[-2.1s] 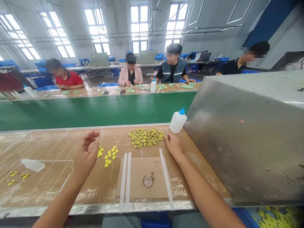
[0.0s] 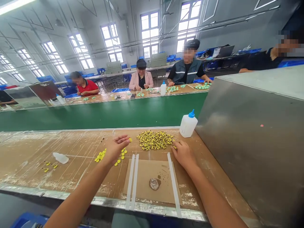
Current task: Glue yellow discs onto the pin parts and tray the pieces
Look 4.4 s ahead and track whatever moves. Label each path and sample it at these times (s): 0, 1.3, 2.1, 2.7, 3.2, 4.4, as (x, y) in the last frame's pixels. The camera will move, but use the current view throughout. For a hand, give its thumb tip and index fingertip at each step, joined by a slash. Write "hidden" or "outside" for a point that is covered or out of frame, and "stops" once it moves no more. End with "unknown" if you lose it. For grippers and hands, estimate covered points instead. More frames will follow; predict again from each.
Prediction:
yellow disc: (131, 140) (147, 200) (129, 186) (131, 177) (134, 175) (133, 174)
yellow and black pin part: (175, 148) (172, 149) (172, 147) (162, 163) (151, 177) (151, 178)
left hand: (130, 141)/(127, 137) (148, 206)/(145, 193) (130, 188)/(129, 181) (132, 180)/(131, 174) (135, 177)/(134, 171) (133, 175)/(133, 170)
right hand: (172, 147)/(170, 145) (150, 198)/(150, 206) (173, 149)/(175, 149) (163, 159)/(166, 159) (158, 177)/(159, 174) (160, 180)/(160, 176)

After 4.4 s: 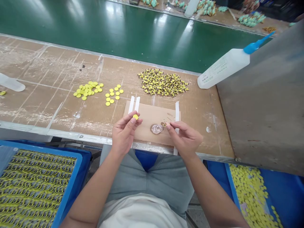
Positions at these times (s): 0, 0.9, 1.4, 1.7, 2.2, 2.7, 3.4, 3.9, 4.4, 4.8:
yellow disc: (135, 117) (136, 117) (140, 124) (153, 134) (160, 142) (161, 146) stops
yellow and black pin part: (164, 124) (163, 124) (180, 127) (181, 133) (181, 135) (184, 137) (173, 145) stops
left hand: (136, 118)/(135, 112) (137, 120)/(135, 113) (141, 127)/(139, 120) (152, 136)/(151, 128) (159, 143)/(160, 135) (160, 146)/(161, 138) stops
right hand: (168, 126)/(171, 123) (166, 127)/(167, 125) (182, 125)/(183, 123) (185, 132)/(188, 129) (182, 132)/(180, 130) (182, 133)/(181, 131) (172, 145)/(179, 142) (170, 145)/(177, 142) (169, 144)/(175, 143) (169, 145)/(175, 145)

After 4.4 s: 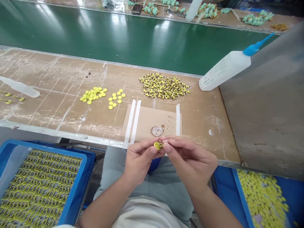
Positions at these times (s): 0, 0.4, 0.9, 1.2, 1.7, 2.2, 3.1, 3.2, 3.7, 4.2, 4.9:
yellow disc: (157, 146) (157, 147) (157, 146) (157, 147) (158, 168) (159, 175) (163, 172) (161, 167) (159, 155) (156, 152) (159, 153)
yellow and black pin part: (161, 145) (161, 146) (160, 145) (160, 147) (161, 165) (161, 171) (167, 170) (165, 166) (163, 156) (160, 153) (163, 153)
left hand: (157, 147)/(158, 139) (158, 147)/(158, 140) (159, 147)/(158, 140) (160, 150)/(157, 142) (163, 172)/(154, 160) (161, 176)/(151, 167) (169, 184)/(155, 164) (167, 179)/(152, 161) (157, 161)/(149, 147) (154, 159)/(147, 142) (162, 159)/(151, 144)
right hand: (166, 146)/(170, 145) (166, 147)/(170, 147) (164, 146)/(169, 145) (163, 146)/(167, 144) (164, 163)/(168, 159) (164, 170)/(168, 164) (170, 173)/(177, 169) (170, 171)/(178, 168) (167, 159)/(176, 161) (165, 156)/(172, 156) (165, 153)/(171, 150)

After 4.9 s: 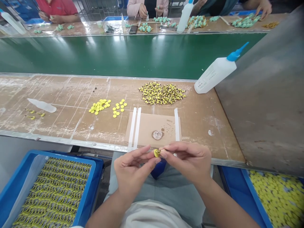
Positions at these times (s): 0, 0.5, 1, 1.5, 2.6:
yellow disc: (156, 153) (156, 166) (156, 172) (158, 177) (151, 156)
yellow and black pin part: (159, 153) (158, 162) (158, 168) (159, 173) (155, 155)
left hand: (159, 158)/(149, 146) (159, 171)/(148, 154) (160, 175)/(146, 151) (158, 176)/(148, 157) (151, 161)/(143, 150)
right hand: (161, 152)/(166, 150) (161, 161)/(162, 156) (158, 166)/(159, 161) (159, 173)/(162, 164) (156, 154)/(162, 153)

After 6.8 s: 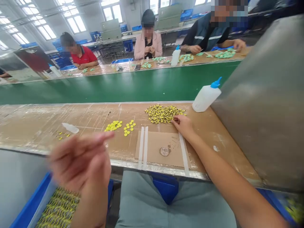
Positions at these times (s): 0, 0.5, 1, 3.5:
yellow and black pin part: hidden (176, 120) (175, 120) (187, 135)
left hand: (105, 148)/(79, 134) (114, 124)/(112, 116) (119, 127)/(119, 121) (171, 223)/(173, 209)
right hand: (172, 121)/(172, 119) (176, 121)/(176, 119) (175, 121)/(175, 119) (188, 132)/(188, 132)

